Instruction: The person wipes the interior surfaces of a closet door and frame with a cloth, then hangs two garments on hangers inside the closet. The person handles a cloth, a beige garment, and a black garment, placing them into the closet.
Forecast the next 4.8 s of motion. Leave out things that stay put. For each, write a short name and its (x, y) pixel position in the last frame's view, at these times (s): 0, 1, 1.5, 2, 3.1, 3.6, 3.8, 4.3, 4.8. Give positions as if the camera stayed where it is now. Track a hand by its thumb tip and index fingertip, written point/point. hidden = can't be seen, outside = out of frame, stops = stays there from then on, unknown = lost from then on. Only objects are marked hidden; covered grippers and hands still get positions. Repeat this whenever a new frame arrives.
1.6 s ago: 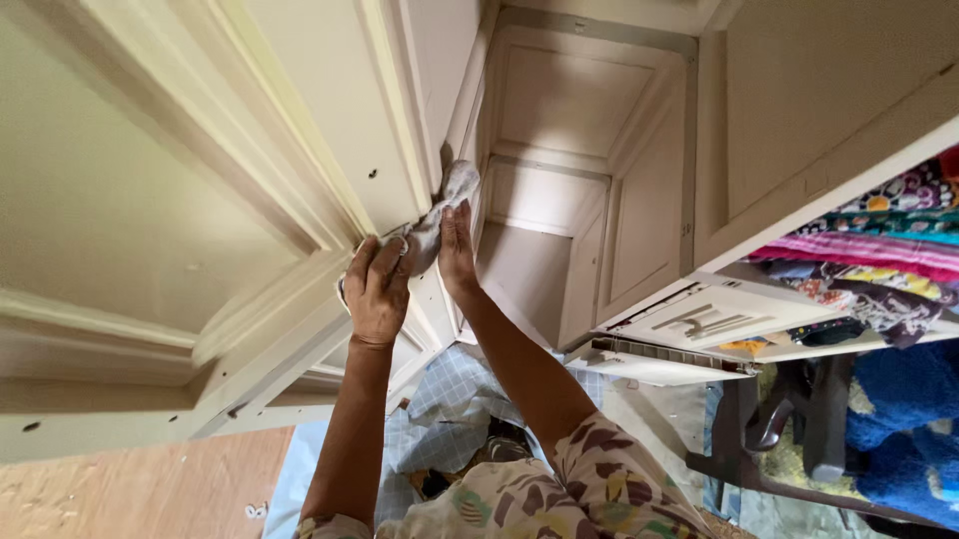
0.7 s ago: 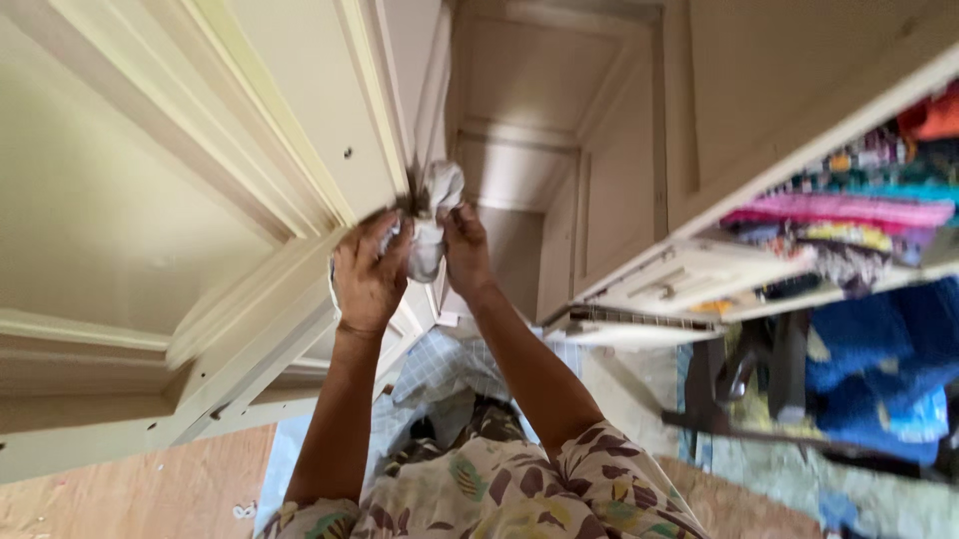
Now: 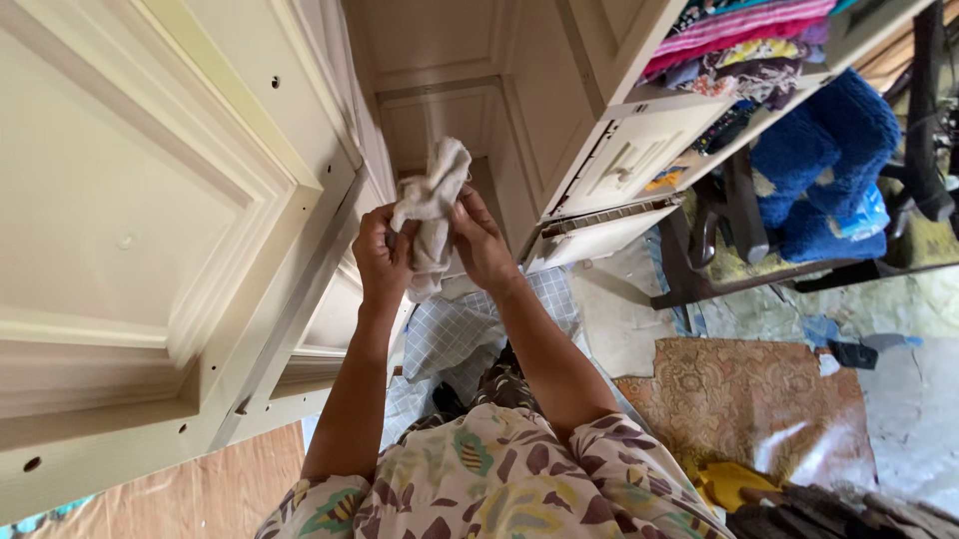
off-white cleaning cloth: (432, 205) (513, 190) (608, 79) (610, 92) (627, 78) (623, 44) (623, 62) (606, 77) (584, 59)
left hand: (411, 218)/(400, 210) (495, 193)/(489, 170) (552, 99)/(556, 76) (573, 100)/(584, 86) (602, 66)/(593, 66) (591, 42)/(593, 29) (613, 61)/(610, 28) (584, 69)/(581, 52) (584, 65)/(568, 36)
right hand: (454, 205)/(445, 181) (534, 197)/(535, 180) (637, 100)/(648, 77) (610, 120)/(624, 87) (625, 112)/(670, 90) (637, 78)/(655, 59) (634, 84)/(643, 72) (626, 99)/(632, 93) (601, 80)/(604, 68)

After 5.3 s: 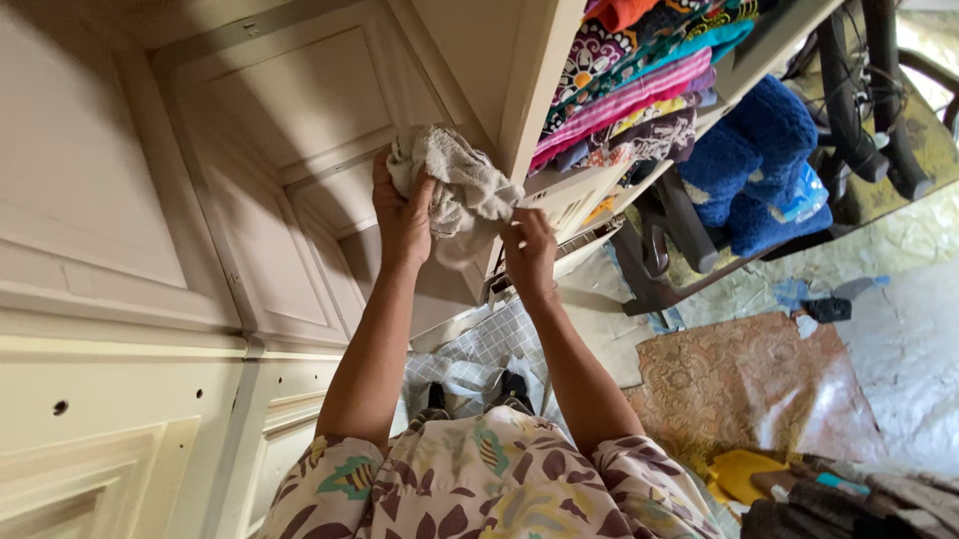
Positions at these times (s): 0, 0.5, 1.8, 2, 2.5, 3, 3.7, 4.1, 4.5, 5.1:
off-white cleaning cloth: (457, 183) (462, 183) (477, 144) (480, 171) (458, 109) (479, 125) (476, 148) (478, 191) (481, 145) (480, 198)
left hand: (431, 169)/(405, 140) (463, 188)/(453, 161) (477, 174)/(472, 168) (489, 196)/(480, 170) (463, 132)/(453, 102) (483, 153)/(479, 124) (486, 173)/(479, 149) (492, 208)/(477, 185) (489, 171)/(482, 146) (467, 215)/(466, 193)
right hand: (503, 224)/(507, 211) (477, 209)/(471, 203) (532, 199)/(544, 156) (534, 201)/(544, 159) (533, 202)/(544, 159) (552, 205)/(539, 150) (561, 194)/(531, 152) (569, 201)/(531, 156) (571, 204)/(534, 160) (535, 217)/(529, 183)

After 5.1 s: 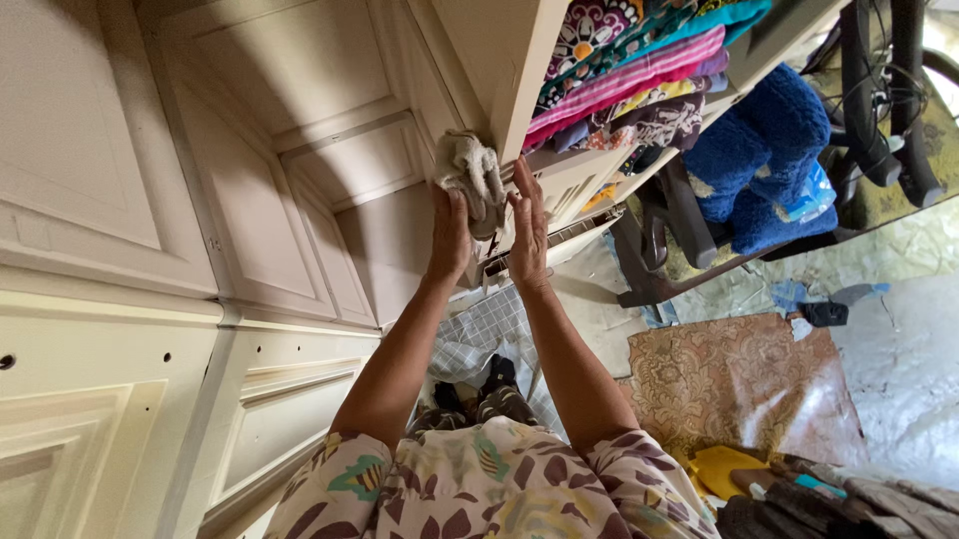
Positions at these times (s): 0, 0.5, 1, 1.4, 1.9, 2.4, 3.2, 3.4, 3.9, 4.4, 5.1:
off-white cleaning cloth: (472, 177) (490, 177) (509, 141) (493, 182) (487, 177) (498, 149) (479, 123) (461, 148) (451, 100) (467, 129) (464, 178)
left hand: (458, 194)/(458, 171) (466, 197)/(472, 172) (486, 167)/(480, 146) (470, 193)/(467, 178) (467, 185)/(466, 172) (468, 166)/(461, 146) (467, 140)/(459, 118) (463, 166)/(455, 145) (424, 156)/(435, 129) (363, 213)/(385, 192) (354, 253)/(373, 236)
right hand: (525, 200)/(522, 164) (500, 194)/(510, 178) (503, 183)/(521, 148) (501, 210)/(508, 186) (496, 197)/(507, 181) (501, 179)/(513, 154) (496, 155)/(501, 124) (472, 175)/(470, 144) (468, 142)/(454, 107) (459, 168)/(451, 122) (461, 209)/(460, 201)

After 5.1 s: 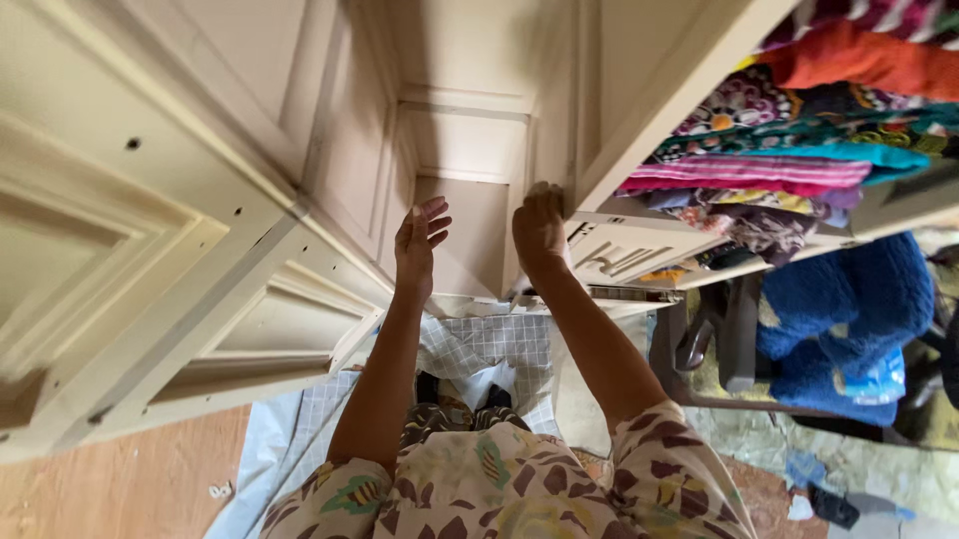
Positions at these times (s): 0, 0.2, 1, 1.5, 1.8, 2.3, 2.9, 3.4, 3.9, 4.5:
off-white cleaning cloth: (544, 195) (489, 238) (362, 226) (334, 228) (296, 174) (334, 206) (324, 191) (328, 119) (302, 173) (293, 196)
left hand: (417, 208)/(441, 204) (416, 218)/(430, 210) (326, 248)/(310, 214) (276, 285)/(254, 265) (285, 286)/(265, 267) (293, 285)/(275, 263) (301, 276)/(278, 252) (297, 246)/(251, 229) (296, 256)/(254, 237) (274, 288)/(232, 268)
right hand: (527, 221)/(530, 212) (503, 216)/(503, 201) (389, 218)/(394, 180) (364, 199)/(359, 179) (326, 173)/(326, 136) (354, 201)/(357, 171) (341, 183)/(337, 150) (329, 126)/(330, 93) (299, 179)/(302, 137) (292, 205)/(299, 169)

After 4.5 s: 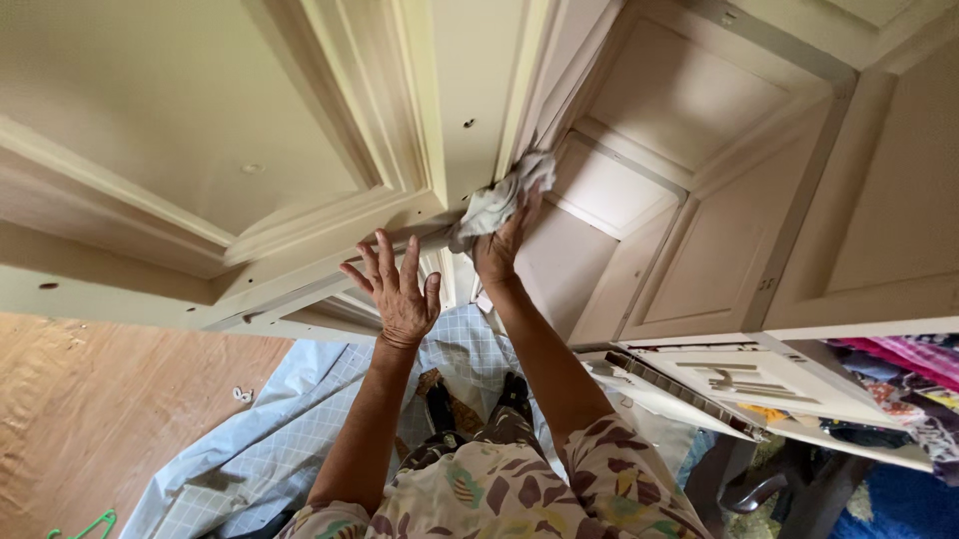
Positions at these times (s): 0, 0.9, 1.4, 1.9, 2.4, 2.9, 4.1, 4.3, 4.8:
off-white cleaning cloth: (499, 198) (478, 179) (462, 201) (424, 209) (377, 230) (398, 218) (357, 253) (327, 260) (410, 248)
left hand: (435, 269)/(411, 235) (418, 283)/(396, 247) (412, 287)/(390, 250) (379, 303)/(343, 269) (348, 335)/(303, 304) (299, 351)/(236, 328) (224, 369)/(159, 321) (225, 370)/(159, 321) (259, 383)/(211, 329)
right hand: (491, 204)/(521, 178) (468, 201)/(498, 173) (446, 215)/(484, 186) (424, 235)/(424, 205) (381, 254)/(378, 226) (396, 241)/(407, 208) (348, 268)/(386, 233) (325, 277)/(353, 257) (411, 247)/(463, 231)

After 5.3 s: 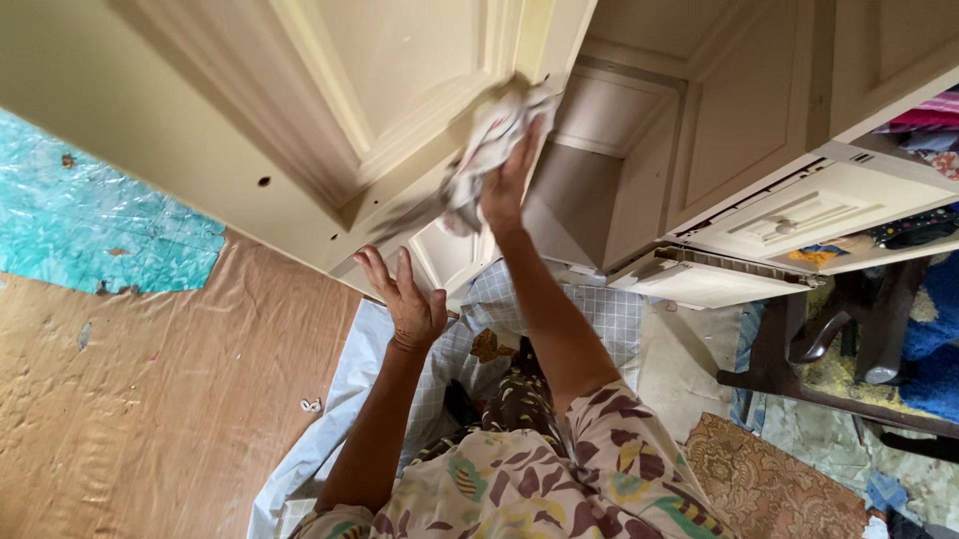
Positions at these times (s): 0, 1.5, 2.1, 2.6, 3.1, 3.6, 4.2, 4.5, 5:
off-white cleaning cloth: (490, 147) (544, 108) (491, 126) (470, 136) (444, 153) (424, 178) (529, 118) (543, 111) (548, 110)
left hand: (437, 287)/(400, 249) (500, 222)/(473, 177) (458, 246)/(431, 204) (419, 288)/(378, 247) (387, 308)/(340, 268) (393, 308)/(349, 265) (462, 257)/(440, 215) (506, 219)/(486, 173) (557, 172)/(536, 128)
right hand: (492, 151)/(524, 111) (532, 116)/(571, 81) (459, 144)/(494, 107) (459, 149)/(475, 114) (443, 175)/(461, 134) (405, 193)/(423, 159) (535, 111)/(560, 83) (548, 103)/(565, 81) (546, 89)/(553, 73)

